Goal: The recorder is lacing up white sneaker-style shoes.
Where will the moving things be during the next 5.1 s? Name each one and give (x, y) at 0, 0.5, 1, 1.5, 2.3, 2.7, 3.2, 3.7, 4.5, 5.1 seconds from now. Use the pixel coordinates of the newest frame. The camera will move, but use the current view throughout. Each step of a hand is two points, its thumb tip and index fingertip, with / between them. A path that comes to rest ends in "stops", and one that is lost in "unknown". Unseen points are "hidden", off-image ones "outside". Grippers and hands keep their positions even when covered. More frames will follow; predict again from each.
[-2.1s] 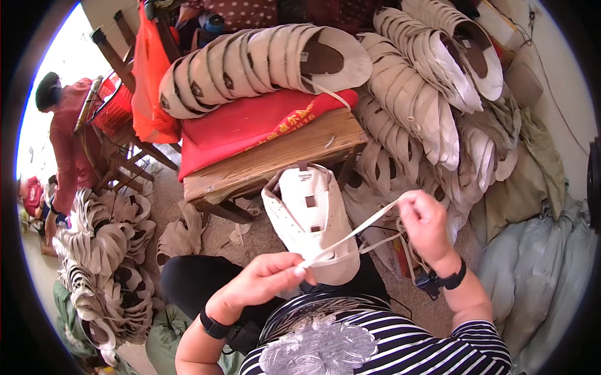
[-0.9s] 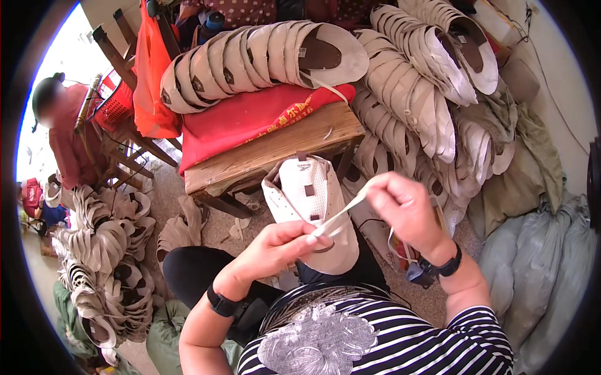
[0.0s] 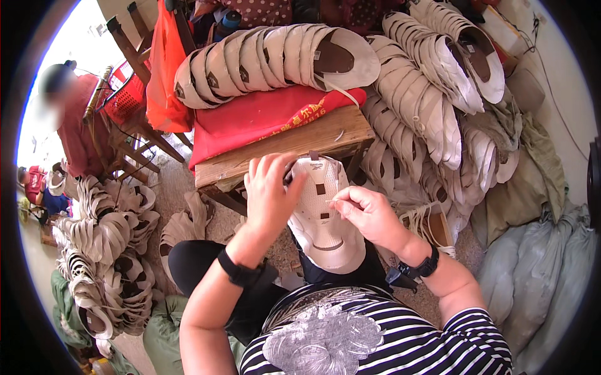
white flat shoelace: (334, 202) (335, 210) (327, 216) (325, 221) (320, 219) (273, 219) (312, 220) (343, 217) (330, 215) (331, 216)
left hand: (300, 167)/(291, 157) (283, 180)/(281, 170) (313, 226)/(320, 214) (316, 228)/(318, 217) (313, 227)/(310, 216) (139, 225)/(141, 221) (176, 220)/(180, 212) (299, 228)/(303, 222) (304, 229)/(303, 238) (302, 226)/(300, 218)
right hand: (336, 207)/(333, 205) (338, 217)/(333, 212) (335, 222)/(338, 213) (332, 224)/(331, 216) (324, 215)/(328, 213) (353, 221)/(356, 213) (401, 216)/(397, 219) (450, 224)/(449, 221) (358, 204)/(353, 201) (349, 221)/(345, 220)

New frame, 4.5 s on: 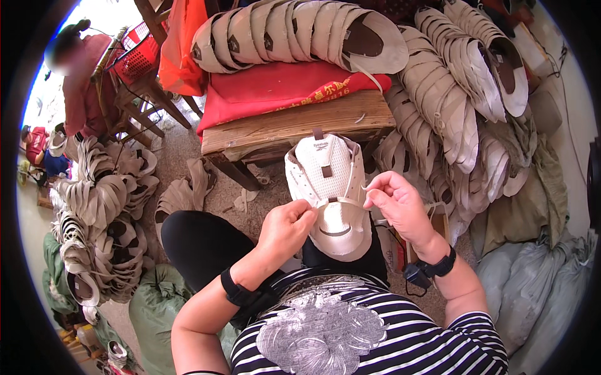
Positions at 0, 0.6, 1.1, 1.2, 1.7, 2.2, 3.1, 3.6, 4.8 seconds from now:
left hand: (312, 211)/(309, 219) (311, 207)/(310, 198) (307, 212)/(309, 197) (309, 210)/(308, 195) (318, 196)/(308, 197) (315, 191)/(304, 192) (319, 197)/(309, 192) (326, 185)/(320, 184) (332, 208)/(338, 199)
right hand: (372, 192)/(367, 188) (360, 208)/(356, 206) (349, 200)/(352, 209) (349, 203)/(352, 215) (347, 207)/(354, 202) (355, 205)/(349, 184) (349, 204)/(346, 184) (352, 203)/(351, 185) (359, 202)/(365, 189)

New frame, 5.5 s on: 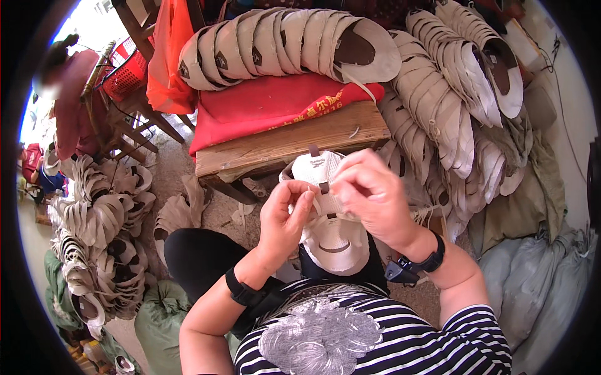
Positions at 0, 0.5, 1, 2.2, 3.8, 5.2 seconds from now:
white flat shoelace: (324, 212) (307, 194) (386, 148) (302, 186) (324, 205) (328, 210)
left hand: (310, 196)/(310, 195) (303, 194)/(301, 182) (341, 246)/(362, 244) (307, 229)/(301, 235) (281, 223)/(298, 198) (108, 204)/(109, 196)
right hand: (337, 186)/(337, 192) (321, 200)/(318, 197) unknown

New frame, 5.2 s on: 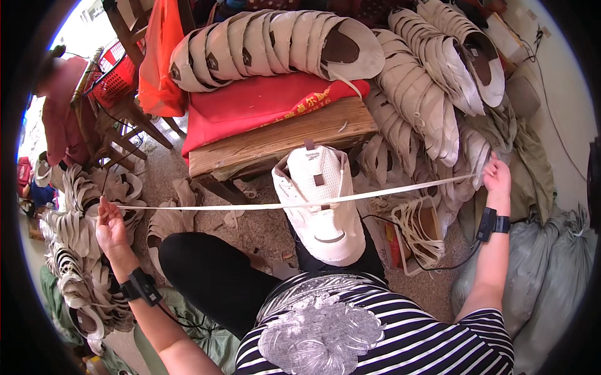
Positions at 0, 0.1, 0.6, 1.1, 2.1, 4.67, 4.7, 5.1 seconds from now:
left hand: (100, 211)/(100, 203) (110, 202)/(114, 193) (290, 204)/(294, 205) (297, 210)/(302, 218) (293, 216)/(292, 203) (243, 198)/(243, 187) (266, 206)/(269, 197) (305, 216)/(306, 209)
right hand: (488, 156)/(487, 150) (496, 168)/(496, 162) (350, 198)/(347, 198) (350, 197)/(350, 199) (344, 202)/(350, 205) (398, 110)/(398, 103) (375, 124)/(376, 115) (334, 191)/(335, 181)

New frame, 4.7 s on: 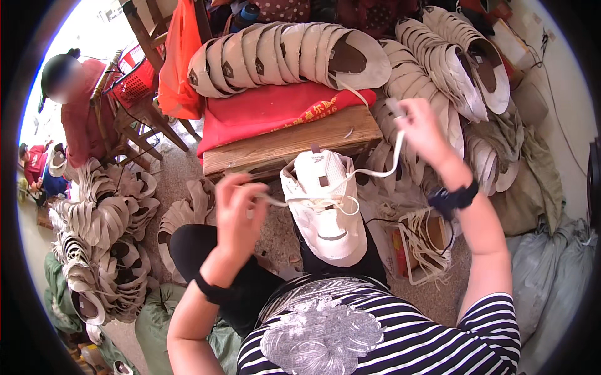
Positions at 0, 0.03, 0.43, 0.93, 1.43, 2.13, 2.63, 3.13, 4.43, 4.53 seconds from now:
white flat shoelace: (327, 197) (324, 198) (325, 202) (326, 203) (328, 197) (312, 197) (306, 202) (324, 201) stops
left hand: (251, 196)/(252, 186) (273, 205)/(276, 196) (310, 217)/(310, 210) (307, 211)/(301, 205) (307, 215)/(303, 212) (250, 182)/(245, 179) (255, 212)/(255, 202) (209, 202)/(211, 203) (289, 199)/(294, 199) (297, 201)/(297, 205)
right hand: (403, 117)/(403, 110) (381, 130)/(381, 122) (338, 194)/(339, 184) (335, 194)/(336, 191) (360, 175)/(355, 169) (347, 190)/(349, 199) (335, 197)/(337, 186) (386, 193)/(383, 194) (356, 193)/(357, 197) (355, 196)/(357, 200)

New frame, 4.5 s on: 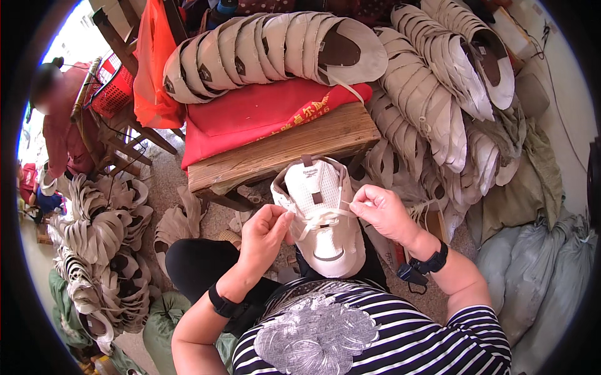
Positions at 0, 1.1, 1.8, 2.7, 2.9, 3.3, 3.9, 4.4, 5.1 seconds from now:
white flat shoelace: (321, 216) (321, 216) (322, 215) (315, 214) (313, 222) (316, 215) (310, 218) (289, 216) (307, 222)
left hand: (290, 213)/(291, 217) (293, 216)/(287, 217) (289, 221)/(293, 216) (297, 199)/(293, 203) (297, 197)/(300, 203) (300, 206)/(295, 196) (287, 202)/(290, 192) (263, 201)/(268, 189) (286, 219)/(281, 212)
right hand: (351, 204)/(354, 208) (354, 204)/(342, 189) (345, 201)/(347, 194) (326, 206)/(327, 204) (331, 188)/(327, 183) (327, 198)/(325, 191) (319, 194)/(311, 179) (298, 203)/(291, 193) (268, 289)/(263, 289)

